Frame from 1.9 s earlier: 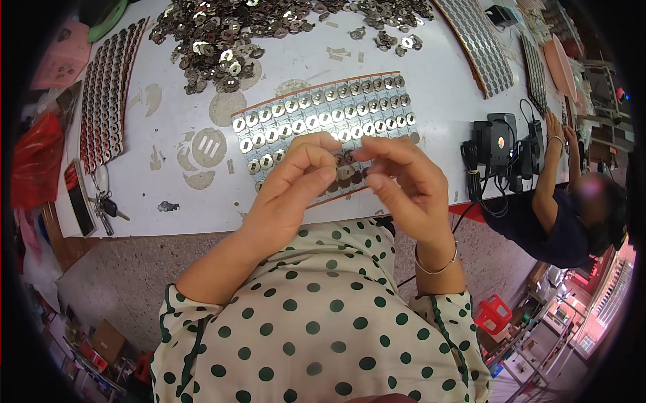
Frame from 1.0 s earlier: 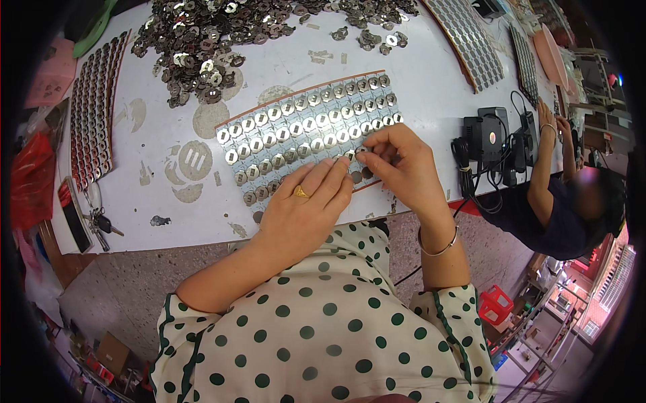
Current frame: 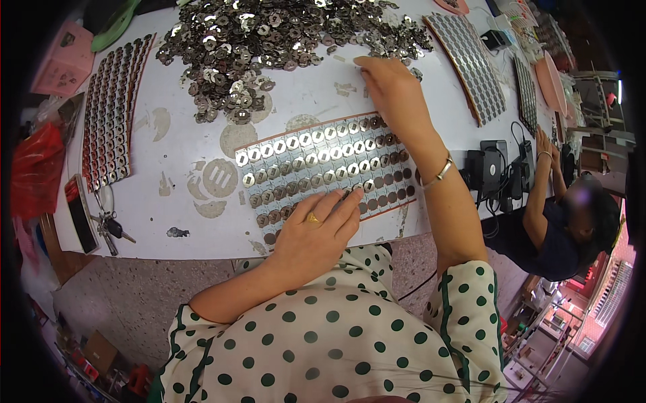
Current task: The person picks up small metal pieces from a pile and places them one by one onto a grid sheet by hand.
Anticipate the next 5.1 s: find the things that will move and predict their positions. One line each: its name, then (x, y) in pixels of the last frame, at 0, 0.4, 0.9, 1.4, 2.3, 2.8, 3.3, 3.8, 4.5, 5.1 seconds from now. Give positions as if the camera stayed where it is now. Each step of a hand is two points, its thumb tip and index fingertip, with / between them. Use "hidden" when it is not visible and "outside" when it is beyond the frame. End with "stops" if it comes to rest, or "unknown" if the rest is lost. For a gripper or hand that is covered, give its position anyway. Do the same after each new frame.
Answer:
small round metal piece: hidden (387, 132) (380, 182) (378, 181) (373, 184) (373, 184) (373, 184) (373, 184) hidden hidden
small round metal piece: hidden hidden hidden hidden (387, 125) (381, 110) (381, 179) stops
small round metal piece: hidden hidden hidden hidden hidden hidden hidden (409, 76) (409, 76) (414, 125)
left hand: (340, 229)/(352, 210) (349, 225)/(358, 205) (359, 233)/(364, 207) (362, 239)/(362, 209) (350, 223)/(364, 206) (350, 227)/(363, 206) (367, 243)/(362, 204) stops
right hand: (367, 77)/(360, 59) (391, 132)/(384, 116) (388, 182)/(384, 176) (380, 189)/(377, 177) (386, 132)/(385, 117) (393, 106)/(382, 99) (386, 177)/(379, 172) (378, 185)/(378, 173) (411, 102)/(411, 91) (418, 130)/(413, 123)

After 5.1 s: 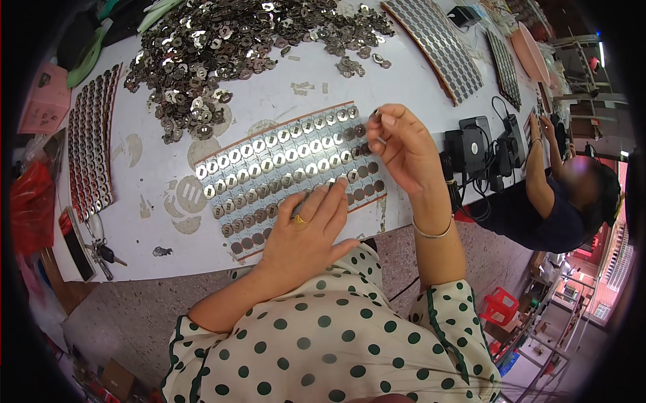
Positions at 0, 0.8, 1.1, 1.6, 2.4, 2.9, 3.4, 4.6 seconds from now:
small round metal piece: (378, 114) (365, 168) stops
small round metal piece: (386, 64) (386, 64) (386, 64) (386, 64) (386, 64) (391, 121) (373, 166) (376, 160)
right hand: (386, 118)/(379, 111) (373, 164)/(370, 155) (367, 172)/(365, 166) (364, 176)/(369, 169) (395, 70)/(394, 52) (388, 127)/(391, 101) (377, 168)/(374, 162) (392, 61)/(392, 45)

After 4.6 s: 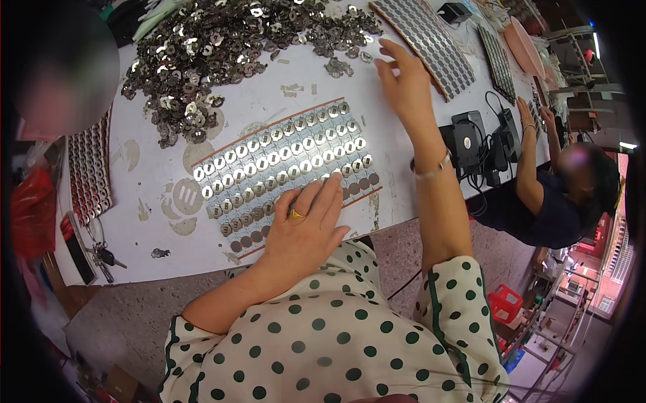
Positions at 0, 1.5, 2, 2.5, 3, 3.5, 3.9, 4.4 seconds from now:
small round metal piece: hidden (232, 194) (253, 204) (269, 235) (263, 238) (263, 241) (263, 241) hidden
small round metal piece: hidden (258, 180) (263, 169) (263, 169) (263, 169) (263, 169) (262, 168) (254, 234)
left hand: (342, 230)/(336, 195) (221, 201)/(233, 194) (253, 225)/(247, 204) (276, 254)/(242, 202) (274, 251)/(244, 201) (275, 253)/(244, 204) (276, 253)/(244, 204) (264, 235)/(266, 220)
right hand: (378, 62)/(377, 46) (267, 194)/(252, 169) (262, 208)/(251, 195) (274, 235)/(269, 229) (271, 243)/(268, 232) (275, 247)/(269, 237) (285, 166)/(276, 153) (281, 221)/(270, 223)

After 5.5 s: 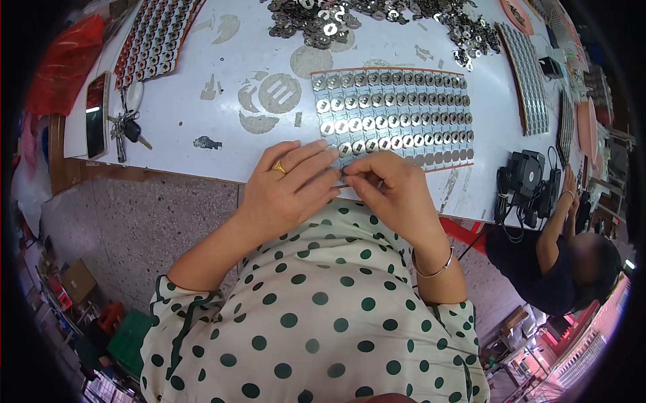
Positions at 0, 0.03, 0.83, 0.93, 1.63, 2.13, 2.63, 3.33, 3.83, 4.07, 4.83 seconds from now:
small round metal piece: hidden hidden hidden hidden hidden (423, 51) (390, 116) (373, 175) (376, 176) stops
left hand: (329, 191)/(329, 177) (329, 192)/(329, 177) (329, 192)/(327, 181) (330, 193)/(328, 182) (346, 195)/(362, 178) (350, 202)/(363, 185) (347, 195)/(362, 179) (346, 194)/(357, 179) (352, 195)/(356, 182) (353, 195)/(356, 183) (359, 194)/(357, 175)
right hand: (353, 182)/(353, 172) (353, 181)/(353, 172) (353, 182)/(358, 170) (351, 185)/(357, 173) (393, 33)/(388, 12) (412, 54)/(410, 43) (397, 123)/(398, 112) (382, 182)/(381, 174) (379, 184)/(386, 173) stops

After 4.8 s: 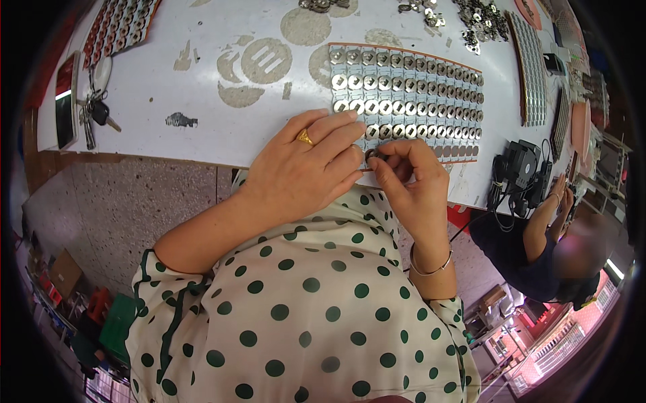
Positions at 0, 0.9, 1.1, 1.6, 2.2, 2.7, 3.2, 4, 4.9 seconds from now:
small round metal piece: (372, 155) (374, 154) (372, 155) (397, 163) (400, 160) (399, 165) (396, 174) (380, 170) (377, 179)
left hand: (351, 175)/(350, 155) (353, 174)/(351, 155) (350, 174)/(350, 154) (351, 175)/(355, 154) (368, 173)/(372, 154) (382, 172)/(388, 164) (376, 173)/(391, 162) (357, 169)/(368, 160) (355, 173)/(363, 164)
right hand: (374, 165)/(383, 156) (378, 161)/(385, 151) (374, 165)/(384, 153) (395, 165)/(396, 150) (410, 159)/(411, 147) (396, 176)/(408, 165) (391, 190)/(401, 178) (385, 199)/(383, 183) (384, 202)/(382, 190)

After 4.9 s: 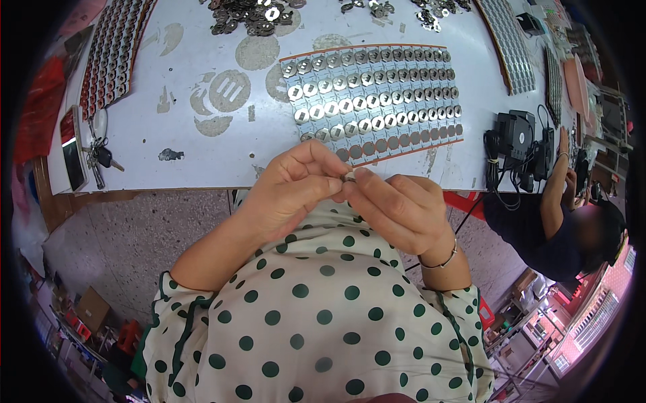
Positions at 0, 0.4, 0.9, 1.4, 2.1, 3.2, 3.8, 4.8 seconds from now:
grid sheet with orange edges: (374, 101) (374, 101) (374, 101) (374, 101) (374, 101) (374, 101) (372, 111) (404, 63)
small round metal piece: (349, 177) (344, 190) (345, 196) (352, 158) (339, 157) (342, 156) (340, 167) hidden
left hand: (326, 176)/(331, 165) (330, 187)/(332, 176) (332, 196)/(332, 190) (319, 181)/(324, 162) (326, 178)/(324, 161) (327, 178)/(323, 164) (310, 185)/(318, 169) (319, 66)/(326, 45)
right hand: (363, 200)/(353, 188) (366, 208)/(353, 203) (361, 213)/(349, 210) (363, 163)/(356, 156) (350, 164)/(344, 155) (356, 174)/(346, 152) (365, 189)/(350, 156) (395, 54)/(395, 31)

